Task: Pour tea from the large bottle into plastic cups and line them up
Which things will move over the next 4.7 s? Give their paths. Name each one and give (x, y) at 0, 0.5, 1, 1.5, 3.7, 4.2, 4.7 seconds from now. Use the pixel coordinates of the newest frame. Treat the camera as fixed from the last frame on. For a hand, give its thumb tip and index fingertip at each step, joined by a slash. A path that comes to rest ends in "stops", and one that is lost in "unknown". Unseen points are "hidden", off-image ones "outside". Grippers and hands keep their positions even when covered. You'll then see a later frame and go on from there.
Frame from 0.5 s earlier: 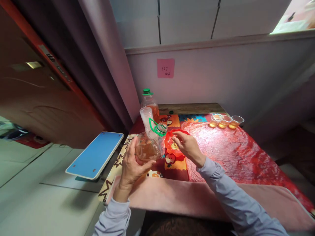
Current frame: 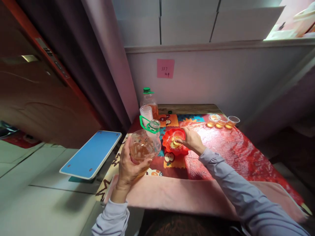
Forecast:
clear plastic cup: (177, 138) (176, 136) (188, 125) (203, 119) stops
clear plastic cup: hidden hidden hidden hidden hidden (169, 124) (176, 138)
left hand: (149, 157)/(129, 137) (146, 155)/(126, 136) (144, 155)/(123, 137) (144, 156)/(122, 137) unknown
right hand: (176, 139)/(180, 130) (174, 140)/(176, 131) (186, 125)/(188, 117) (201, 118)/(204, 112) (154, 131)/(153, 133) (171, 127)/(171, 128) (180, 142)/(176, 138)

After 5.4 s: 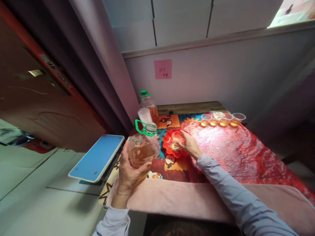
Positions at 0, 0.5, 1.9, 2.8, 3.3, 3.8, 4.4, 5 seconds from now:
large open tea bottle with pink label and green handle: (144, 149) (146, 148) (145, 154) (142, 157) (143, 155) stops
left hand: (148, 160)/(126, 141) (152, 161)/(130, 141) (126, 163)/(128, 154) (118, 166)/(119, 156) (119, 163)/(123, 154) stops
right hand: (178, 142)/(178, 131) (172, 135)/(175, 125) (166, 138)/(163, 137) (168, 138)/(160, 136) (170, 137)/(161, 141) (170, 136)/(162, 142) (170, 136)/(162, 141) (171, 136)/(163, 139)

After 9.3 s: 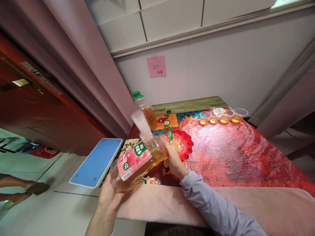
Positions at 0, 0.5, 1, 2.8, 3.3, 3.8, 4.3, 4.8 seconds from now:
large open tea bottle with pink label and green handle: (140, 161) (141, 161) (141, 161) (142, 152) (126, 161) (126, 161) (126, 163) (126, 164)
clear plastic cup: (176, 141) (176, 141) (176, 141) (176, 141) (174, 140) (177, 129) (193, 118) (194, 119)
left hand: (116, 168)/(120, 160) (118, 168)/(121, 159) (118, 168)/(121, 159) (145, 166)/(128, 146) (135, 169)/(118, 154) (132, 174)/(125, 160) (131, 173)/(128, 168) (130, 175)/(127, 169)
right hand: (166, 141)/(157, 143) (165, 141)/(157, 143) (165, 141)/(157, 144) (181, 143)/(180, 139) (171, 145)/(173, 133) (173, 130)/(177, 121) (191, 120)/(192, 110) (193, 118)/(198, 108)

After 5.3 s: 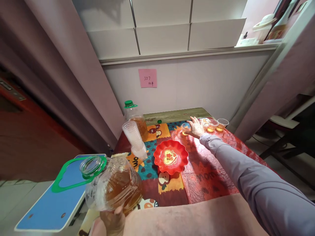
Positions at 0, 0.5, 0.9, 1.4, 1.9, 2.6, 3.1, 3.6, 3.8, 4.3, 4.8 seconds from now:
large open tea bottle with pink label and green handle: (114, 186) (117, 186) (117, 185) (118, 185) (118, 184) (116, 183) (116, 185) (135, 170) (142, 168) (148, 171) (141, 177)
clear plastic cup: hidden hidden hidden (142, 156) (163, 142) (172, 152) stops
left hand: (122, 204)/(116, 192) (122, 207)/(120, 190) (122, 207)/(118, 186) (122, 207)/(116, 183) unknown
right hand: (185, 132)/(187, 122) (181, 130)/(183, 121) (144, 152)/(141, 151) (142, 153)/(142, 155) (165, 146)/(163, 147) (177, 157)/(175, 144) (173, 155)/(176, 141) (151, 181)/(156, 150) (149, 177)/(154, 150) (162, 162)/(163, 157) (160, 161)/(158, 154)

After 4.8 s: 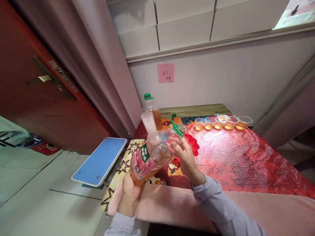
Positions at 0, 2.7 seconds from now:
large open tea bottle with pink label and green handle: (154, 154) (148, 158)
right hand: (169, 143)/(169, 139) (174, 143)/(167, 146)

